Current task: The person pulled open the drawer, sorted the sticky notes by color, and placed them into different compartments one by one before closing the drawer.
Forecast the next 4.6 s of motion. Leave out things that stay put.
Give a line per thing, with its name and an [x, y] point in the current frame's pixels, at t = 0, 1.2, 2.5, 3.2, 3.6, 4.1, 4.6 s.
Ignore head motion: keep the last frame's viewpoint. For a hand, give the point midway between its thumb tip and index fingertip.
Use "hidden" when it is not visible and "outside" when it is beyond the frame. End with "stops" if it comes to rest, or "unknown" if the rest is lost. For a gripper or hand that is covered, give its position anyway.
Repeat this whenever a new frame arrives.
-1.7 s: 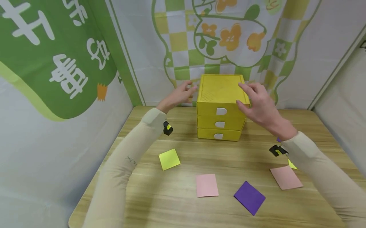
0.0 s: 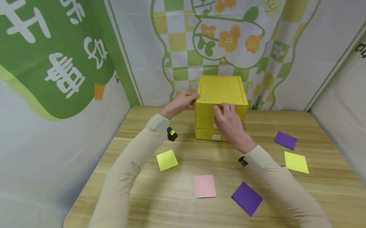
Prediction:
yellow drawer with white handle: [218, 111] [218, 113] [222, 129] [223, 132] stops
right hand: [210, 112] [214, 115] [213, 133] [212, 137] [219, 131] [243, 114] [255, 112]

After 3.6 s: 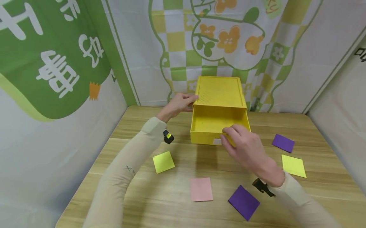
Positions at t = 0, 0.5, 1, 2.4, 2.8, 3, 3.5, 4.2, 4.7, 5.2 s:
purple sticky note: [283, 143] [283, 143] [283, 143] [283, 143] [282, 145] [281, 144] [275, 142] hidden hidden [290, 131]
right hand: [217, 135] [242, 118] [254, 115] [269, 132] [269, 137] [267, 141] [268, 143] [268, 143] [272, 140] [284, 128]

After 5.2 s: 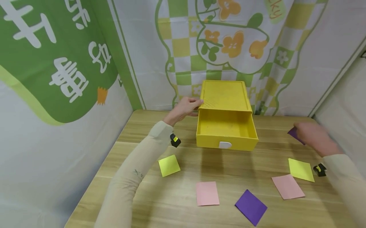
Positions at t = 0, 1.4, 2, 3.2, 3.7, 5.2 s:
purple sticky note: [296, 134] [274, 104] [252, 105] [231, 119] [232, 129] [236, 130]
right hand: [290, 131] [272, 100] [251, 100] [231, 120] [228, 127] [232, 158]

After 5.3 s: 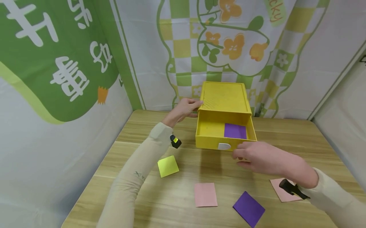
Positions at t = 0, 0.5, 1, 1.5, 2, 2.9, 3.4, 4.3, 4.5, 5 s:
purple sticky note: [249, 209] [249, 209] [249, 209] [249, 210] [248, 211] [237, 196] [233, 175] [225, 127] [221, 123] [212, 128]
right hand: [231, 163] [229, 187] [232, 192] [232, 199] [234, 201] [231, 187] [231, 168] [226, 127] [222, 122] [209, 124]

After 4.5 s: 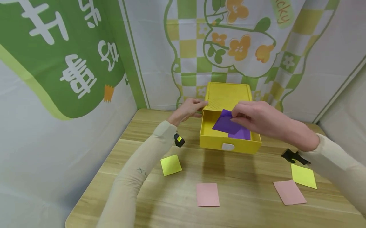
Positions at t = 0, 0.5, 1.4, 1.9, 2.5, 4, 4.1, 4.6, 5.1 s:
yellow drawer with white handle: [229, 141] [229, 141] [229, 141] [229, 141] [229, 140] [229, 140] [229, 139] [230, 136] [229, 133]
purple sticky note: [227, 123] [217, 128] stops
right hand: [227, 122] [214, 124] [216, 123] [218, 134] [222, 147] [220, 146] [219, 145] [219, 142] [218, 138]

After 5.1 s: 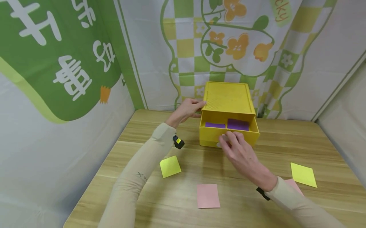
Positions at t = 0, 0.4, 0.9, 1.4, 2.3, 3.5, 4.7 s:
yellow drawer with white handle: [228, 133] [228, 130] [228, 126] [228, 121] stops
right hand: [217, 139] [218, 135] [218, 129] [217, 125] [218, 121] [211, 136] [215, 136]

